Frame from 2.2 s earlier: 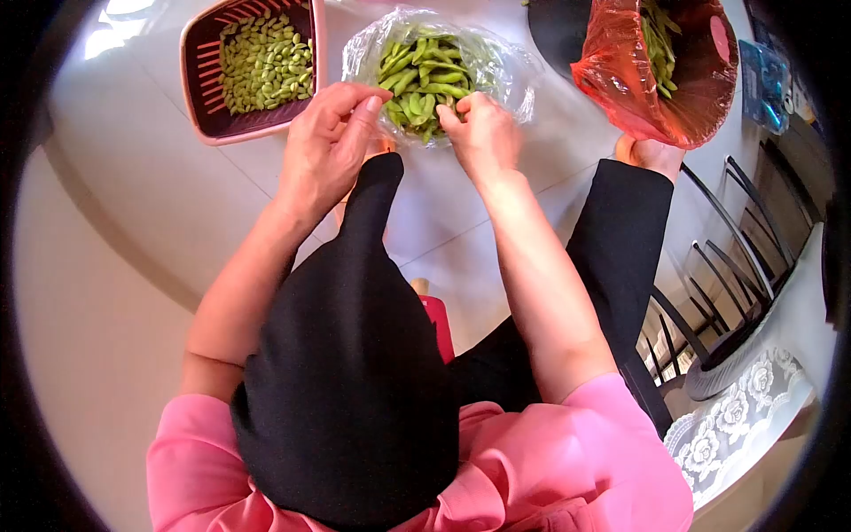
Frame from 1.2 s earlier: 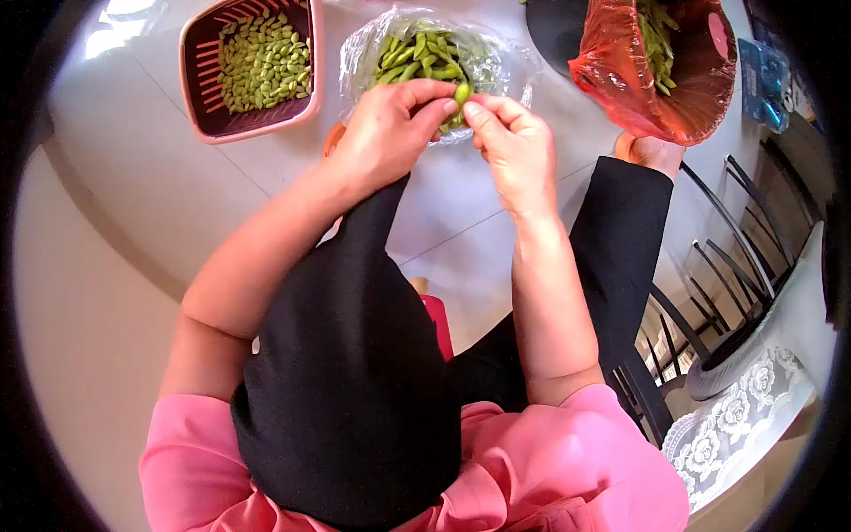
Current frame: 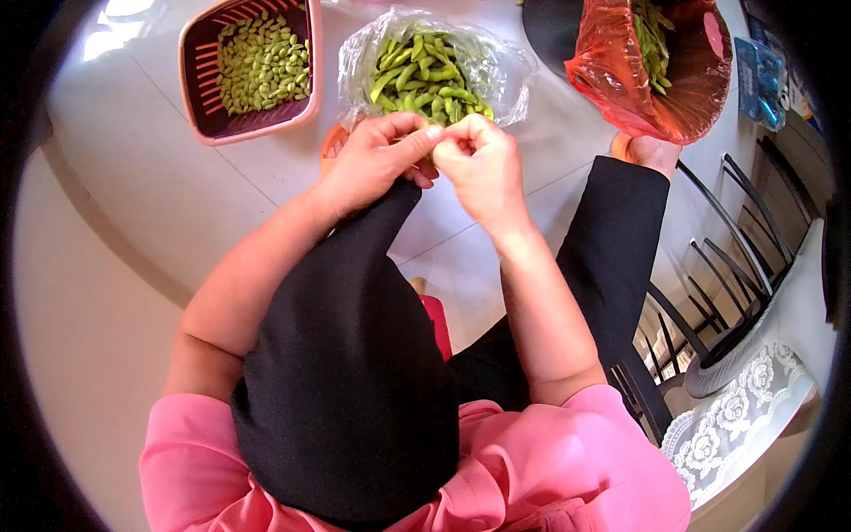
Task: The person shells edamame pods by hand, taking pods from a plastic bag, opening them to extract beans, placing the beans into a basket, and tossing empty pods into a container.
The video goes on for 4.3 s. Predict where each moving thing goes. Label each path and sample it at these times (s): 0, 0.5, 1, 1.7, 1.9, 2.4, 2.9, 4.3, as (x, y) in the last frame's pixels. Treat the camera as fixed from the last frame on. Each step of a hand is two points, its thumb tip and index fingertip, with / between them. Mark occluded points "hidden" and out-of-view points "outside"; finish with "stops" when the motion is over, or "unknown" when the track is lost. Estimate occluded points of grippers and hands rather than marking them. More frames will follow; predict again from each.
green edamame pod: (436, 134) (414, 120) (427, 130) (454, 128) (661, 109) hidden hidden hidden
green edamame pod: hidden hidden hidden hidden hidden (455, 93) (421, 104) (417, 117)
left hand: (434, 133)/(440, 145) (423, 120)/(420, 118) (419, 118)/(423, 118) (415, 138)/(429, 136) (346, 88)/(365, 76) (322, 85)/(345, 71) (423, 129)/(424, 96) (413, 123)/(423, 115)
right hand: (440, 139)/(446, 145) (423, 134)/(429, 140) (432, 137)/(438, 150) (454, 139)/(462, 130) (639, 122)/(674, 100) (460, 98)/(466, 87) (425, 120)/(416, 117) (426, 126)/(431, 132)

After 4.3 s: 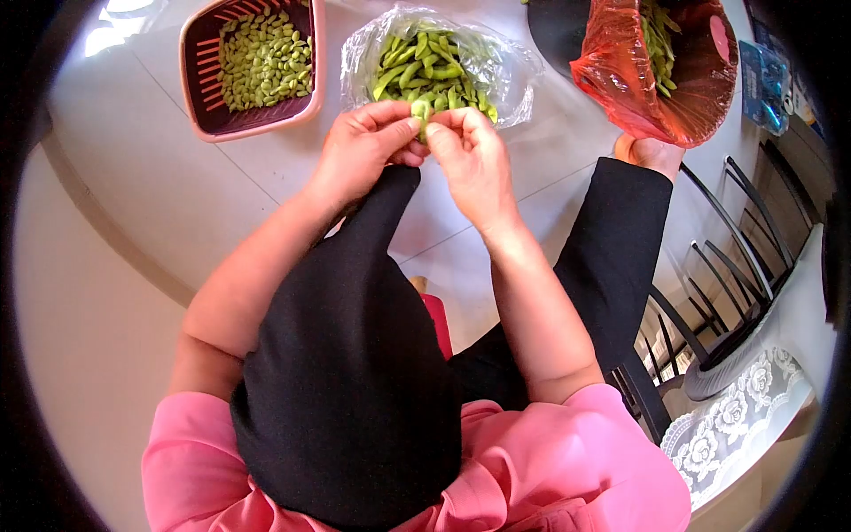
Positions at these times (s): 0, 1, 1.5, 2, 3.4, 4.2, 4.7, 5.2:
green edamame pod: (422, 116) (430, 123) (434, 131) (432, 150) (692, 108) hidden hidden hidden
handful of shelled edamame beans: hidden hidden hidden hidden (391, 138) (278, 87) hidden hidden
left hand: (418, 122)/(428, 114) (411, 133)/(431, 120) (431, 128)/(438, 148) (424, 132)/(427, 153) (387, 108)/(440, 108) (256, 64)/(295, 47) (308, 74)/(309, 40) (424, 120)/(439, 93)
right hand: (430, 126)/(436, 131) (423, 149)/(435, 143) (428, 149)/(427, 160) (439, 153)/(447, 166) (696, 159)/(703, 131) (750, 139)/(766, 124) (453, 86)/(450, 72) (445, 127)/(448, 110)

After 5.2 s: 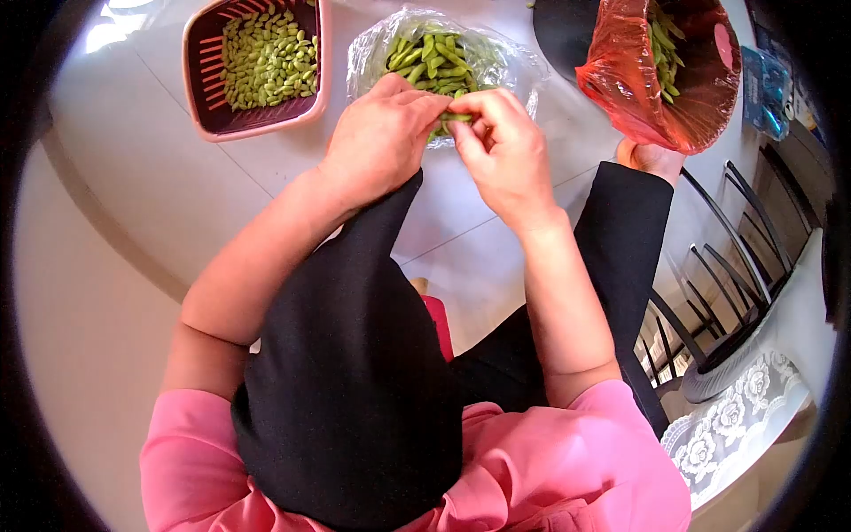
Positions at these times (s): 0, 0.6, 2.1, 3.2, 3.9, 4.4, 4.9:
green edamame pod: (455, 117) (455, 122) (431, 134) (456, 143) hidden hidden hidden
left hand: (431, 124)/(446, 97) (448, 140)/(443, 122) (433, 128)/(441, 142) (430, 126)/(448, 129) (412, 99)/(407, 86) (420, 120)/(425, 105) (435, 129)/(432, 93)
right hand: (452, 131)/(455, 114) (457, 132)/(458, 139) (443, 138)/(436, 145) (448, 147)/(462, 140) (616, 113)/(626, 84) (459, 119)/(458, 104) (445, 116)/(442, 119)

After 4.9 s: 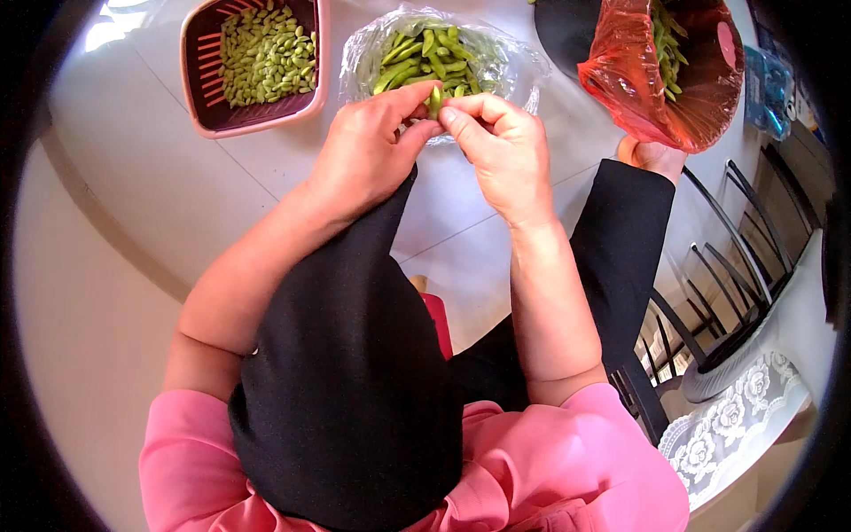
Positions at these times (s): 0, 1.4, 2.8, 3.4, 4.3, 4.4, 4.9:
green edamame pod: (435, 102) (422, 111) (447, 134) (552, 112) hidden hidden hidden
left hand: (435, 125)/(432, 88) (421, 112)/(427, 104) (443, 122)/(446, 137) (403, 113)/(427, 115) (390, 80)/(395, 68) (388, 81)/(391, 72) (435, 109)/(443, 75)
right hand: (445, 111)/(442, 115) (430, 138)/(429, 143) (464, 134)/(451, 154) (571, 138)/(558, 140) (514, 118)/(512, 96) (512, 117)/(510, 98) (453, 103)/(448, 102)

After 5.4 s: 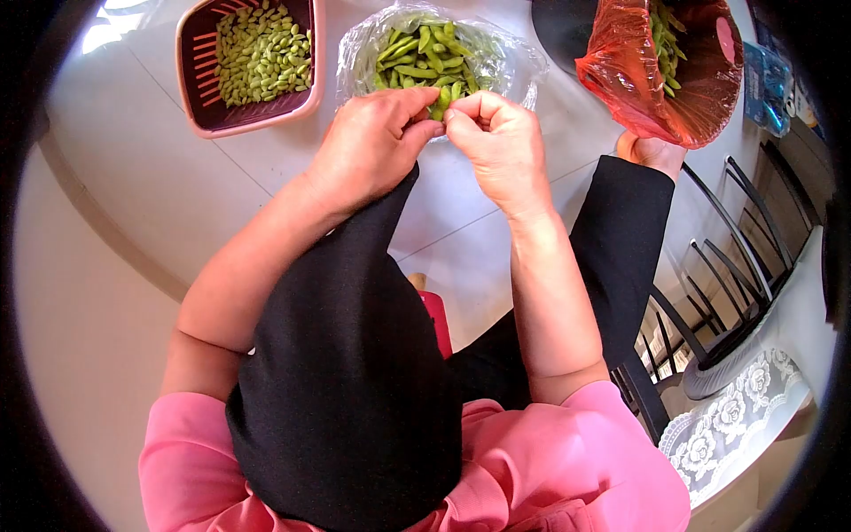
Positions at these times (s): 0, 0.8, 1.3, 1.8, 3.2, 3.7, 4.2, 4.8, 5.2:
green edamame pod: (441, 104) (425, 98) (442, 100) (435, 119) hidden hidden hidden hidden hidden
left hand: (436, 124)/(433, 96) (419, 101)/(435, 90) (415, 100)/(427, 84) (425, 116)/(445, 108) (254, 68)/(245, 57) (448, 121)/(449, 91) (433, 126)/(440, 106) (428, 126)/(430, 105) (435, 124)/(438, 105)
right hand: (448, 115)/(446, 119) (422, 133)/(436, 112) (446, 120)/(451, 123) (442, 131)/(448, 138) (534, 91)/(536, 77) (451, 116)/(467, 118) (449, 116)/(445, 123) (443, 118)/(438, 125) (444, 124)/(448, 127)

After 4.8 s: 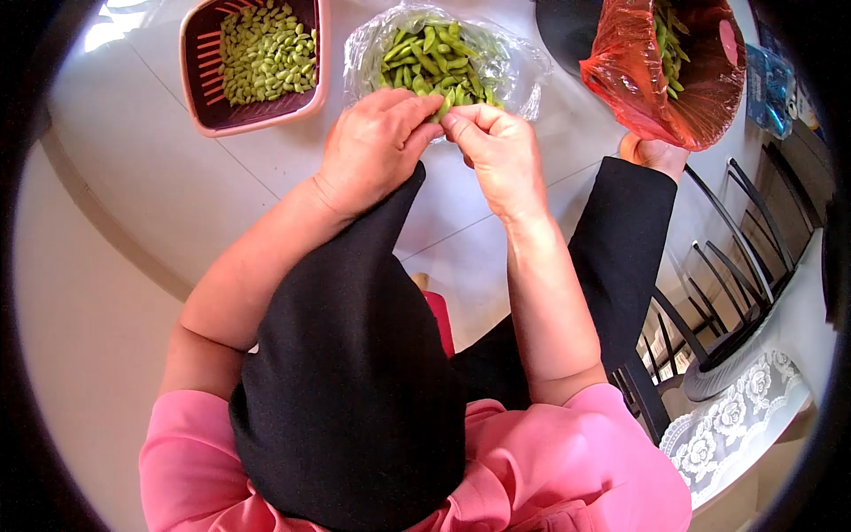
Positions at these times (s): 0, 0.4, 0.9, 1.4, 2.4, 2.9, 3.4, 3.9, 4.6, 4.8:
green edamame pod: (443, 109) (451, 110) (443, 120) (440, 131) (428, 131) (429, 119) (430, 119) (428, 122) (590, 100) (785, 145)
left hand: (434, 126)/(436, 105) (441, 124)/(444, 106) (442, 136)/(441, 122) (420, 116)/(436, 118) (427, 122)/(429, 129) (425, 122)/(425, 124) (410, 107)/(415, 106) (421, 119)/(427, 114) (392, 103)/(404, 107) (387, 117)/(405, 116)
right hand: (448, 118)/(443, 125) (450, 124)/(453, 128) (450, 129)/(455, 135) (449, 127)/(453, 139) (440, 125)/(442, 125) (436, 114)/(435, 135) (455, 106)/(445, 122) (435, 132)/(435, 126) (568, 128)/(577, 122) (777, 144)/(790, 135)

